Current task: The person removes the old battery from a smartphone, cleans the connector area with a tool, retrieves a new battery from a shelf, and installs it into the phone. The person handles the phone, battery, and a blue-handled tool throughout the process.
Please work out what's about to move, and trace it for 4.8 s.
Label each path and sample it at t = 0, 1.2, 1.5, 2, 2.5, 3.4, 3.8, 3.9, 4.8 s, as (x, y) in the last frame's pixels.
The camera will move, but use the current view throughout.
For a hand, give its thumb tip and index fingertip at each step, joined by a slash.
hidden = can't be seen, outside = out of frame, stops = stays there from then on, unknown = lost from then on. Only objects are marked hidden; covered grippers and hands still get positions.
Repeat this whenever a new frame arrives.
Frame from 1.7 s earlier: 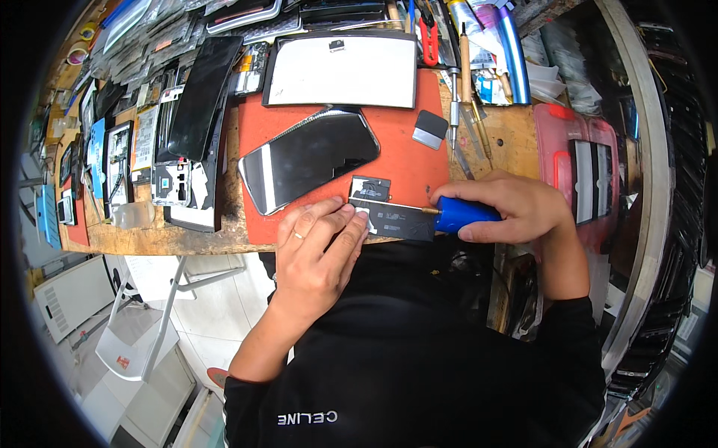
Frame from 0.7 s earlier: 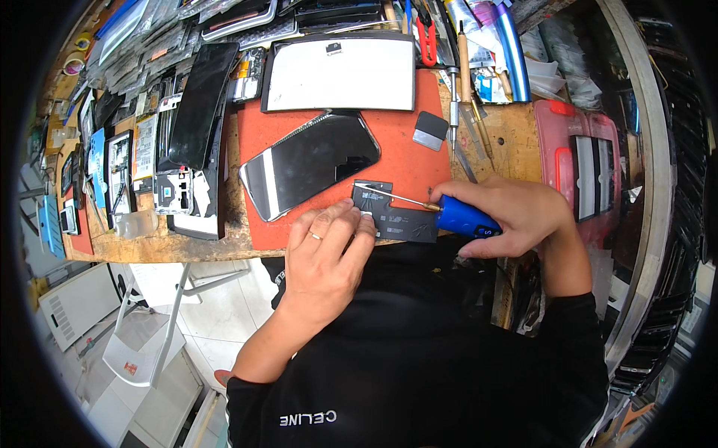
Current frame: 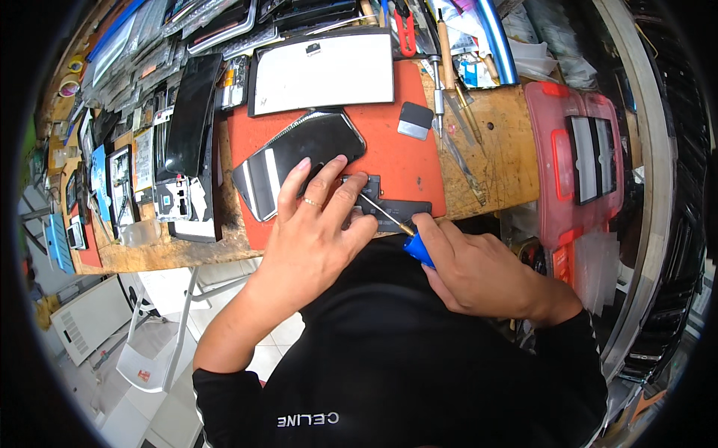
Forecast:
black L-shaped phone battery: (388, 212) (377, 226) stops
blue-handled rotary tool: (424, 250) (468, 352) (480, 250) (433, 285) (448, 295) (446, 286) (442, 283) (447, 281) (476, 336)
left hand: (352, 227)/(350, 230) (343, 390)/(333, 389) (316, 292)/(316, 283) (330, 232)/(331, 219) (332, 232)/(329, 219) (332, 243)/(335, 225) (333, 245)/(336, 226) (334, 246)/(336, 227) (340, 368)/(338, 371)
right hand: (430, 261)/(423, 218) (494, 353)/(439, 332) (469, 273)/(446, 223) (421, 277)/(391, 255) (436, 304)/(405, 267) (433, 289)/(406, 257) (431, 291)/(404, 257) (436, 291)/(408, 256) (494, 350)/(445, 328)

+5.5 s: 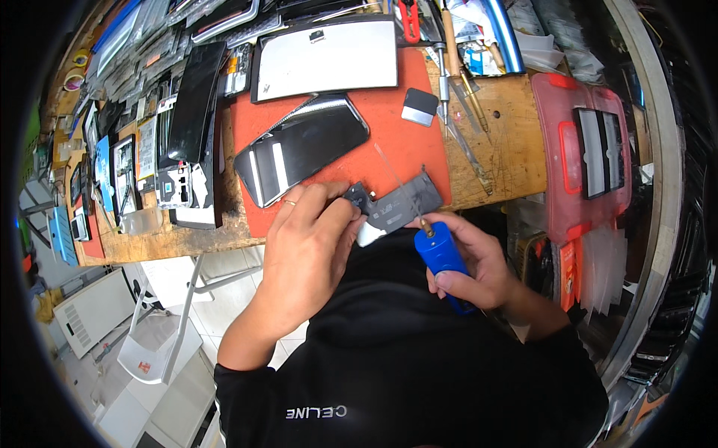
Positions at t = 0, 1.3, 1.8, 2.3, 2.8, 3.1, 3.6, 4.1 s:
black L-shaped phone battery: (393, 206) (393, 168) (393, 168) (393, 167) (396, 169) stops
blue-handled rotary tool: (444, 263) (478, 283) (482, 281) (483, 282) (486, 278) (514, 268) (504, 271) (496, 323)
left hand: (353, 224)/(348, 212) (396, 222)/(396, 209) (396, 222)/(396, 211) (395, 223)/(397, 210) (397, 222)/(396, 211) (396, 224)/(396, 213) (401, 234)/(398, 222) (349, 379)/(339, 372)
right hand: (435, 276)/(420, 211) (474, 287)/(445, 254) (478, 289)/(450, 254) (479, 294)/(451, 256) (484, 290)/(456, 252) (512, 288)/(489, 247) (505, 293)/(479, 252) (501, 345)/(460, 314)

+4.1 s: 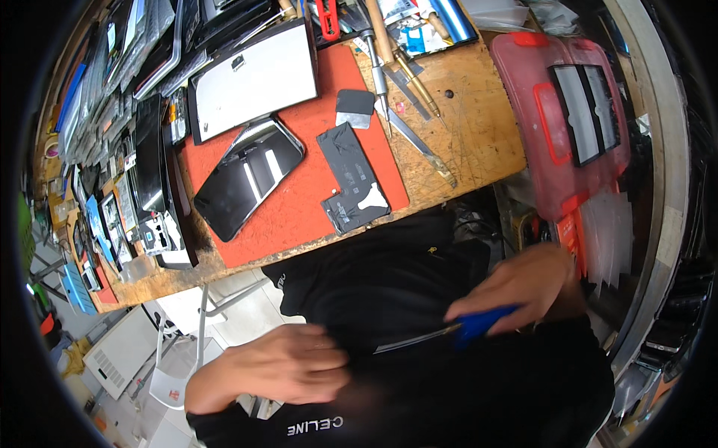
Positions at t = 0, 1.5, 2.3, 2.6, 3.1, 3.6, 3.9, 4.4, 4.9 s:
blue-handled rotary tool: (482, 321) (466, 255) (475, 252) (489, 251) (467, 244) (478, 243) (465, 245) (468, 240) (467, 346)
left hand: (339, 388)/(327, 382) (371, 229)/(366, 220) (368, 229)/(365, 220) (371, 229)/(366, 221) (370, 228)/(367, 220) (369, 230)/(366, 221) (367, 228)/(366, 220) (369, 231)/(369, 218) (342, 359)/(344, 365)
right hand: (491, 344)/(440, 317) (461, 272)/(431, 231) (472, 266)/(439, 230) (493, 270)/(461, 232) (458, 260)/(427, 219) (470, 262)/(444, 219) (459, 264)/(436, 220) (463, 259)/(440, 216) (491, 350)/(433, 326)

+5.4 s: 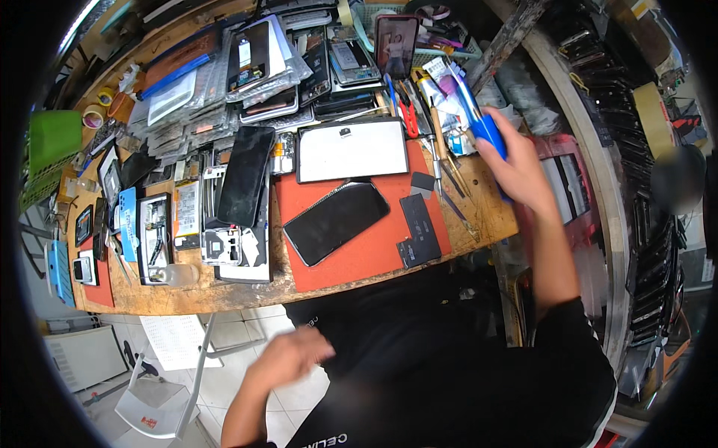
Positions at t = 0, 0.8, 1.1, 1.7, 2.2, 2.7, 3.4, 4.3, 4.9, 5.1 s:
black L-shaped phone battery: (418, 232) (415, 220) (537, 128) hidden hidden hidden hidden hidden hidden hidden
blue-handled rotary tool: (489, 137) (456, 131) stops
left hand: (321, 356)/(318, 355) (209, 241)/(205, 242) (209, 241)/(204, 243) (287, 280)/(287, 282) (299, 273)/(298, 274) (291, 272)/(289, 272) (332, 338)/(326, 309) (174, 345)/(172, 336) (198, 320)/(200, 321) (227, 368)/(225, 367)
right hand: (482, 145)/(484, 113) (400, 227)/(423, 198) (535, 121)/(528, 104) unknown

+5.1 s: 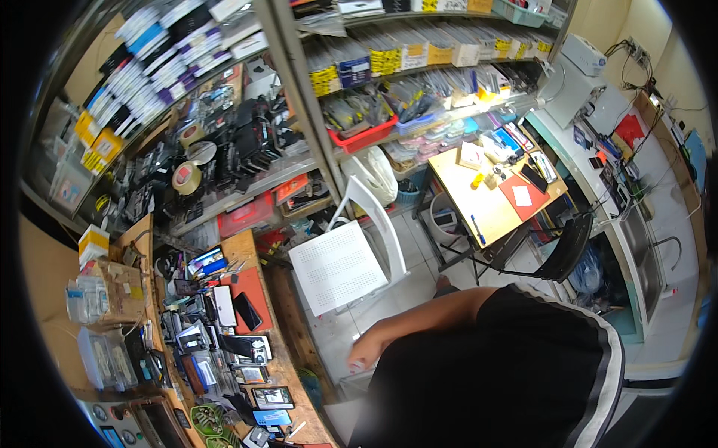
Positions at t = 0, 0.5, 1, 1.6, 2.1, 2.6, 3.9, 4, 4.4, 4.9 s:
flat black battery pack: hidden hidden hidden hidden hidden (420, 108) (450, 105) (428, 109) hidden hidden
bunch of bagged spare parts: (411, 99) (411, 99) (411, 99) (394, 102) (386, 103) (388, 102) (394, 97) (393, 99) (379, 101) (380, 102)
left hand: (381, 379)/(385, 381) (350, 295)/(343, 289) (414, 140)/(410, 126) (407, 122)/(402, 107) (390, 104)/(380, 96) (389, 103)/(378, 94) (399, 110)/(391, 101) (398, 110)/(391, 100) (381, 99)/(377, 103) (385, 98)/(384, 105)
right hand: (360, 357)/(354, 355) (443, 207)/(438, 205) (466, 176)/(462, 172) (422, 115)/(416, 94) (442, 121)/(433, 115) (428, 105)/(426, 98) (457, 107)/(453, 105) (436, 104)/(433, 107) (421, 105)/(422, 102) (402, 109)/(412, 97)

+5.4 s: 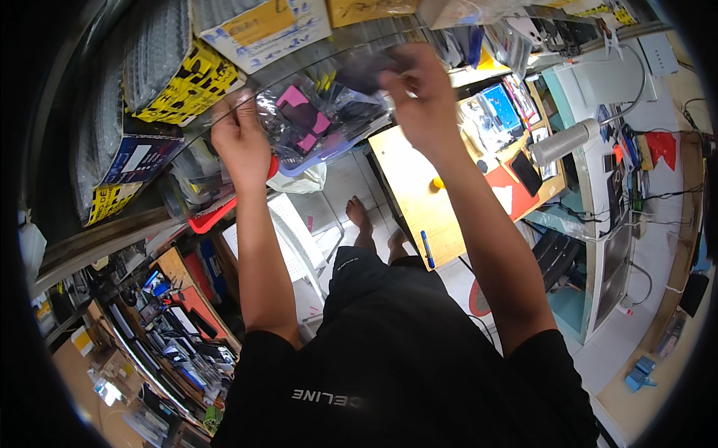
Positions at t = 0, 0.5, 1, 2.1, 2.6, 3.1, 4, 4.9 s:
battery in clear bag with pink and blue adhesive: (303, 116) (298, 125) (336, 101) (468, 252) (308, 371) (255, 387) (226, 416) (187, 340)
bunch of bagged spare parts: (241, 110) (240, 116) (254, 136) (315, 113) (315, 113) (315, 113) hidden hidden
white folding chair: (278, 241) (278, 241) (278, 241) (278, 241) (278, 241) (276, 260) (230, 392) hidden
left hand: (243, 91)/(247, 94) (247, 99)/(247, 99) (270, 126)/(239, 112) (316, 219)/(312, 203) (309, 374)/(301, 356) (263, 391)/(256, 383) (228, 414)/(220, 404) (213, 337)/(206, 337)
right hand: (385, 72)/(390, 55) (298, 119)/(306, 85) (354, 79)/(351, 77) (463, 208)/(458, 206) (346, 362)/(344, 354) (329, 239)/(334, 221) (225, 394)/(221, 390) (166, 353)/(169, 342)

